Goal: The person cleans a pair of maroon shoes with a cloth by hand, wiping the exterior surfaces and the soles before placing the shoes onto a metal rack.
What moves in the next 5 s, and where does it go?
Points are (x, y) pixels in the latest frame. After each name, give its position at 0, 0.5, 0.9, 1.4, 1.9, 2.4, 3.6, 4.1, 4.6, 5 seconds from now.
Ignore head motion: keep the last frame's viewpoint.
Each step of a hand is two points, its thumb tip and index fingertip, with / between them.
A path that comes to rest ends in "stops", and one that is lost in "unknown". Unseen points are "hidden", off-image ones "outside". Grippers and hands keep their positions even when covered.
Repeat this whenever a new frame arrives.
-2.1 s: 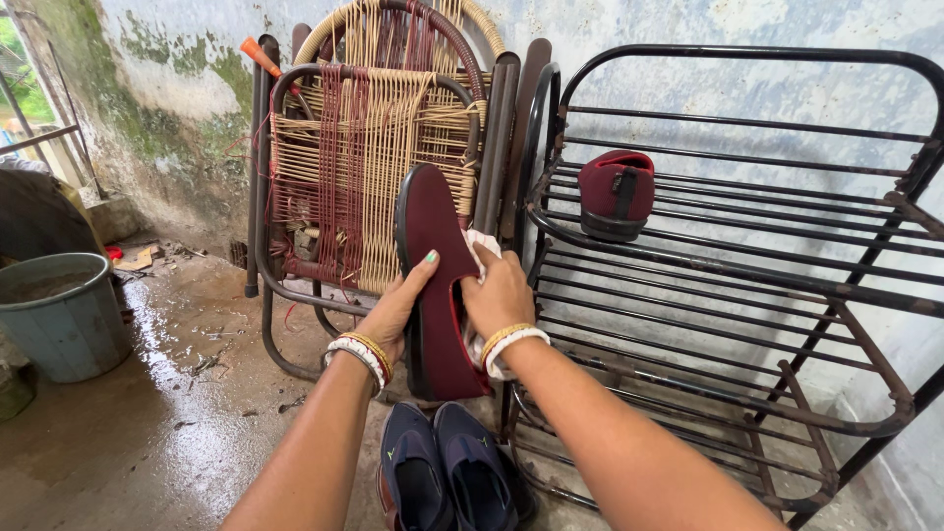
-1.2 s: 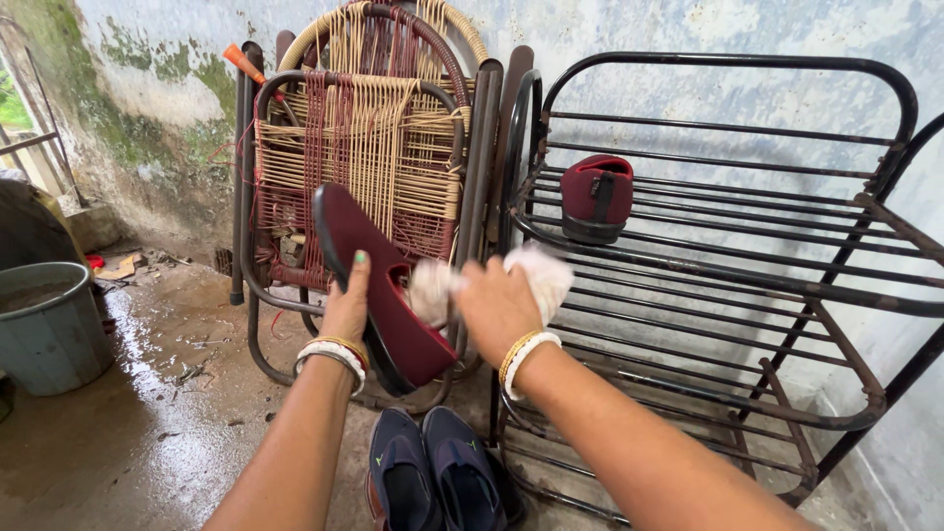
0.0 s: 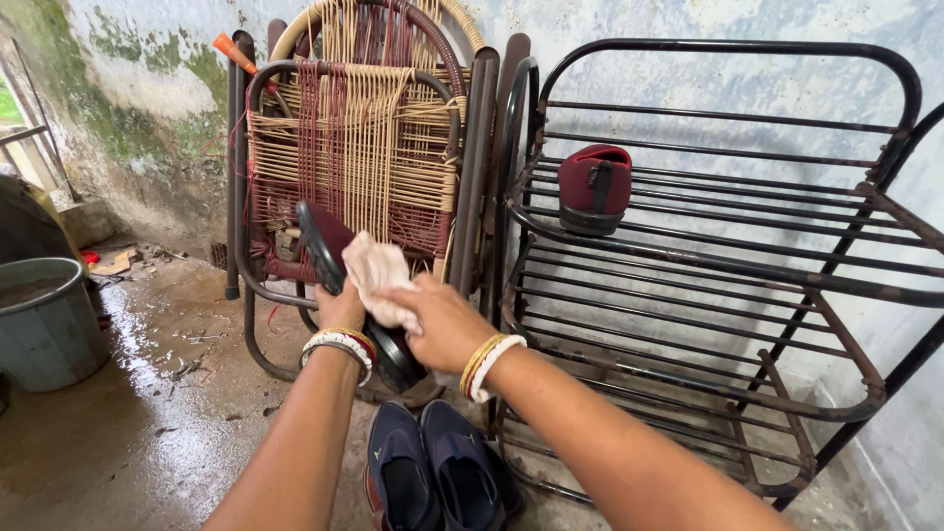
maroon slip-on shoe: (354, 292) (343, 291) (332, 286) (356, 296) (385, 295) (390, 282) (405, 308) (422, 335) (433, 350) (428, 316)
pale pink cloth: (382, 280) (475, 318) (421, 296) (462, 262) (458, 232) (479, 340) (471, 258) (465, 298) (444, 249) (478, 256)
left hand: (358, 263)/(332, 274) (317, 257)/(296, 271) (306, 254)/(300, 270) (337, 260)/(336, 272) (389, 277)/(372, 265) (394, 280)/(382, 254) (409, 310)/(403, 282) (421, 338)/(417, 319) (436, 340)/(436, 317) (428, 319)/(426, 301)
right hand: (423, 331)/(381, 289) (492, 352)/(473, 338) (456, 346)/(417, 285) (488, 314)/(467, 254) (479, 271)/(464, 218) (464, 315)/(463, 295) (492, 283)/(476, 239) (485, 322)/(456, 274) (468, 291)/(446, 227) (496, 283)/(487, 237)

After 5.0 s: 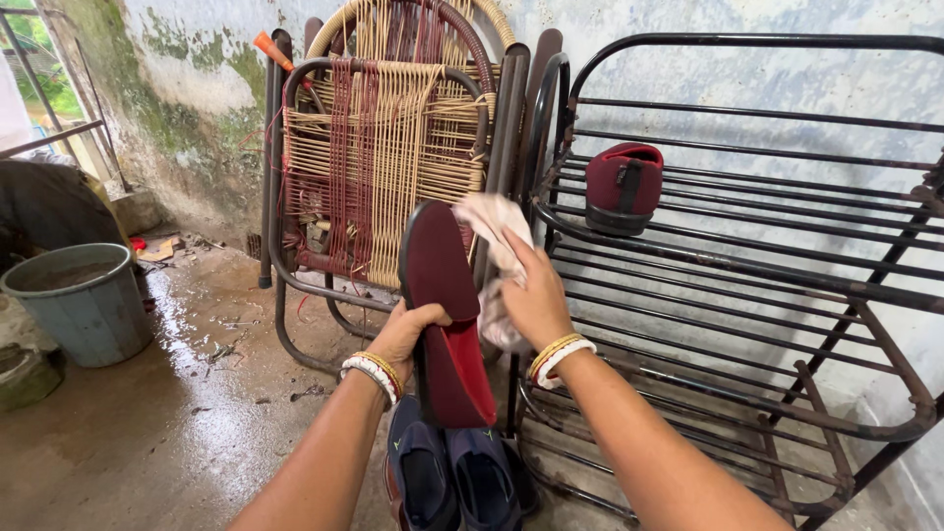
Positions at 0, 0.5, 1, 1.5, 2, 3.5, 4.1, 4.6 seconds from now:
maroon slip-on shoe: (445, 313) (430, 303) (421, 312) (428, 339) (393, 306) (391, 297) (393, 282) (408, 305)
pale pink cloth: (497, 254) (520, 370) (460, 303) (407, 282) (474, 283) (440, 333) (438, 361) (419, 270)
left hand: (445, 315)/(444, 297) (430, 295)/(434, 282) (397, 271)/(397, 278) (420, 293)/(390, 287) (388, 268)/(350, 291) (401, 268)/(380, 273) (400, 260)/(370, 267) (396, 257)/(388, 257)
right hand: (514, 282)/(506, 236) (502, 329)/(492, 318) (481, 323)/(449, 282) (442, 332)/(408, 277) (514, 327)/(500, 310) (467, 357)/(444, 348) (470, 364)/(459, 356) (446, 297)/(434, 281)

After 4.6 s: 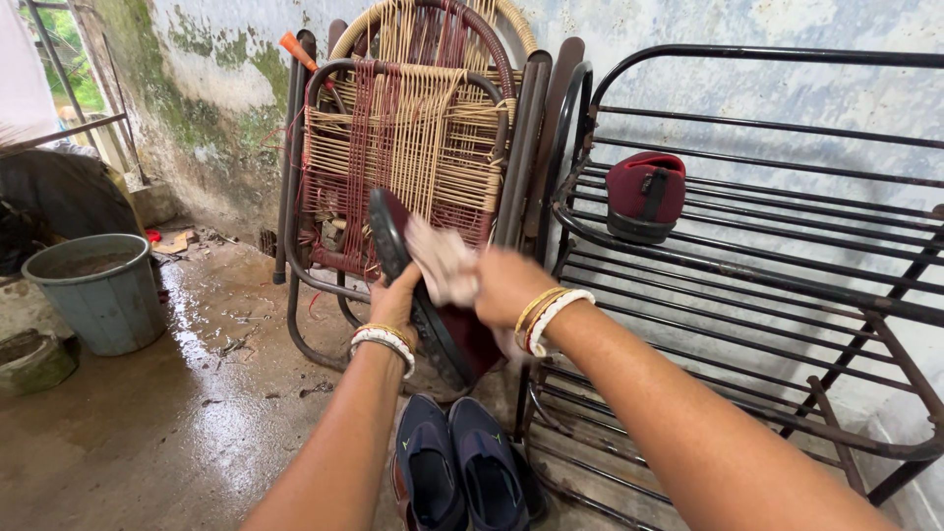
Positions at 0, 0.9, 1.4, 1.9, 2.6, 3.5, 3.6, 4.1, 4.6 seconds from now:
maroon slip-on shoe: (432, 302) (435, 305) (459, 321) (445, 303) stops
pale pink cloth: (447, 268) (523, 282) (451, 235) (519, 303) (510, 259) (501, 273) (526, 372) (456, 219) (506, 222)
left hand: (424, 255)/(413, 255) (426, 272)/(423, 264) (448, 260)/(451, 253) (427, 255)/(429, 251) (423, 257)/(417, 245) (435, 260)/(432, 248) (422, 255)/(425, 244) stops
right hand: (473, 296)/(461, 280) (534, 282)/(543, 280) (480, 281)/(447, 218) (527, 292)/(518, 277) (529, 282)/(517, 242) (510, 281)/(499, 236) (506, 331)/(499, 296) (482, 286)/(468, 209) (519, 275)/(514, 204)

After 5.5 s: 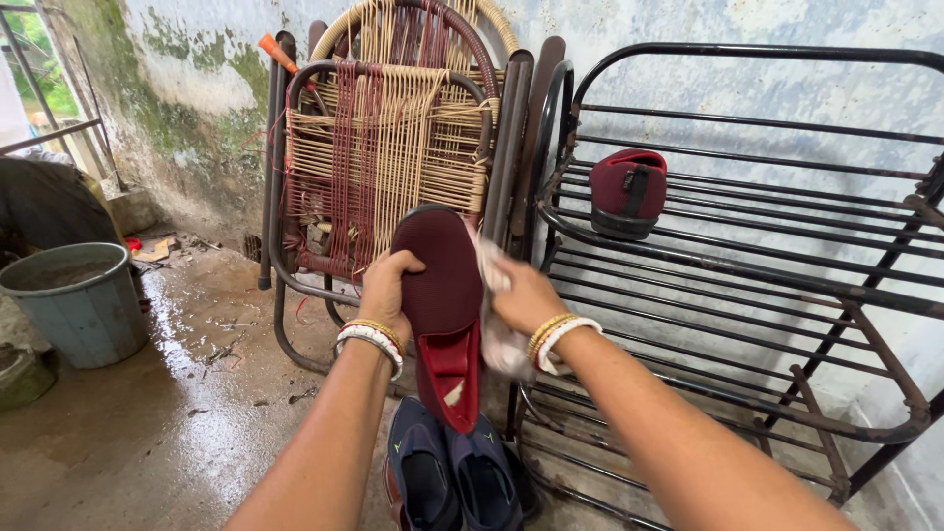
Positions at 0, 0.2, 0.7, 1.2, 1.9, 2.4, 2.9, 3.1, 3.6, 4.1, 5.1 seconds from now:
maroon slip-on shoe: (441, 313) (440, 314) (454, 312) (427, 311) (421, 314) (448, 333) (425, 323) (417, 313) (413, 316) (407, 305) (414, 327)
pale pink cloth: (499, 307) (509, 303) (487, 277) (473, 302) (486, 346) (447, 247) (441, 216) (462, 293) (417, 226) (491, 290) (464, 306)
left hand: (418, 263)/(421, 247) (409, 261)/(410, 249) (451, 229)/(421, 228) (411, 239)/(384, 240) (397, 246)/(381, 240) (424, 255)/(426, 239) (405, 274)/(408, 245) (391, 273)/(395, 238) (382, 270)/(391, 233) (373, 262)/(372, 233) (397, 285)/(412, 253)
right hand: (500, 292)/(490, 248) (514, 294)/(507, 259) (465, 293)/(481, 250) (485, 370)/(470, 303) (509, 372)/(469, 333) (472, 300)/(447, 246) (469, 273)/(449, 213) (470, 310)/(453, 261) (460, 284)/(433, 219) (505, 321)/(500, 294) (435, 311)/(436, 261)

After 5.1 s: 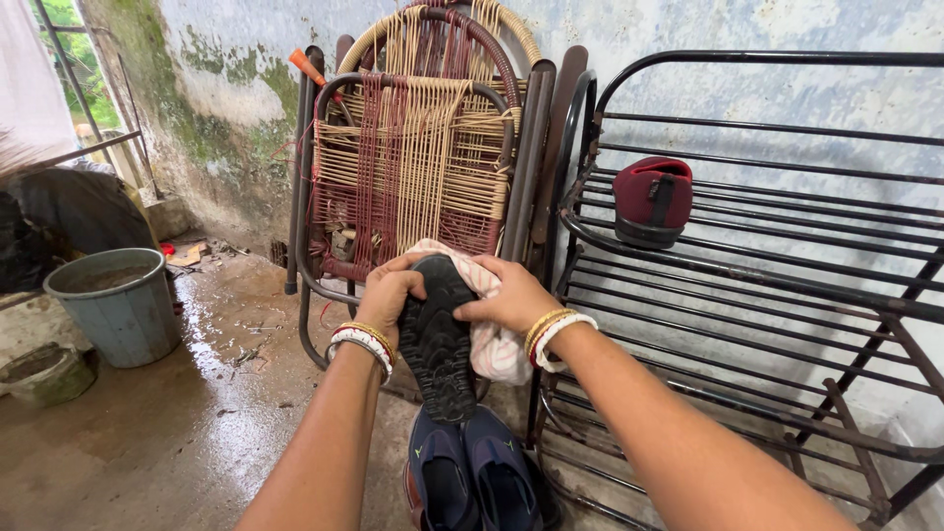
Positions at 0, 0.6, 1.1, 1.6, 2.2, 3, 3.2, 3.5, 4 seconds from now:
maroon slip-on shoe: (438, 333) (445, 315) (419, 304) (410, 306) (421, 315) (444, 333) (446, 334) (446, 329) (449, 345)
pale pink cloth: (487, 313) (471, 295) (484, 328) (433, 262) (418, 243) (445, 265) (445, 263) (472, 305) (425, 246)
left hand: (422, 292)/(437, 261) (463, 264)/(403, 266) (387, 231)/(356, 256) (395, 234)/(360, 260) (399, 243)/(372, 263) (405, 245)/(423, 243) (427, 250)/(429, 253) (419, 249)/(423, 252) (430, 267)/(434, 261)
right hand: (459, 318)/(460, 269) (457, 295)/(471, 246) (492, 381)/(472, 315) (446, 331)/(427, 259) (452, 296)/(429, 239) (458, 291)/(438, 249) (459, 294)/(438, 250) (481, 328)/(464, 287) (467, 296)/(431, 246)

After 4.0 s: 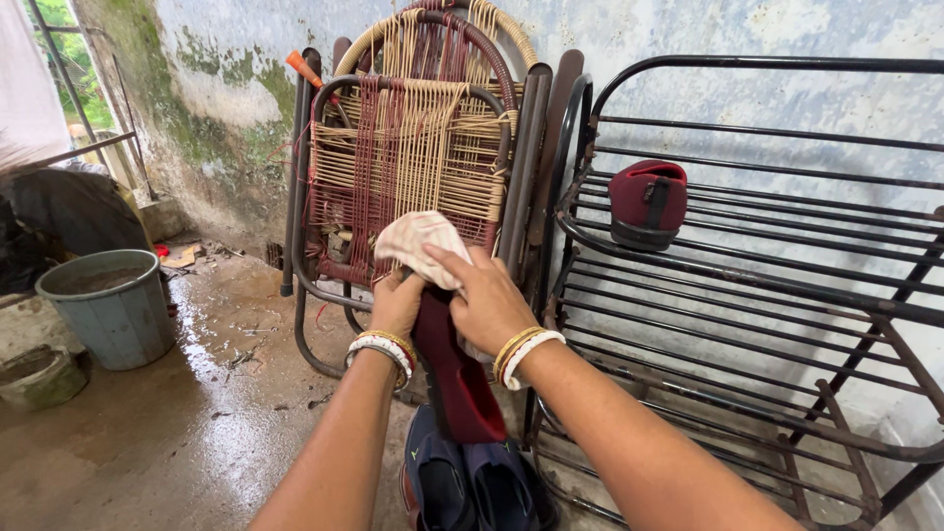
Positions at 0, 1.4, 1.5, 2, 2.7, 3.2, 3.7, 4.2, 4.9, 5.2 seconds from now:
maroon slip-on shoe: (445, 347) (448, 342) (444, 342) (439, 332) (427, 320) (430, 310) (435, 296) (426, 315) (438, 314) (422, 315)
pale pink cloth: (422, 248) (421, 242) (434, 248) (449, 249) (474, 272) (475, 323) (482, 304) (451, 291) (487, 295) (455, 316)
left hand: (427, 269)/(431, 263) (411, 264)/(417, 255) (413, 268)/(420, 258) (399, 265)/(402, 254) (379, 260)/(379, 251) (399, 244)/(400, 243) (431, 262)/(415, 265) (412, 271)/(406, 284) (418, 269)/(409, 293) (401, 275)/(392, 292)
right hand: (464, 298)/(428, 248) (465, 294)/(432, 244) (471, 306)/(440, 252) (472, 301)/(451, 252) (483, 306)/(476, 270) (452, 320)/(475, 290) (469, 273)/(501, 249) (445, 326)/(447, 257) (477, 284)/(488, 250) (462, 327)/(449, 304)

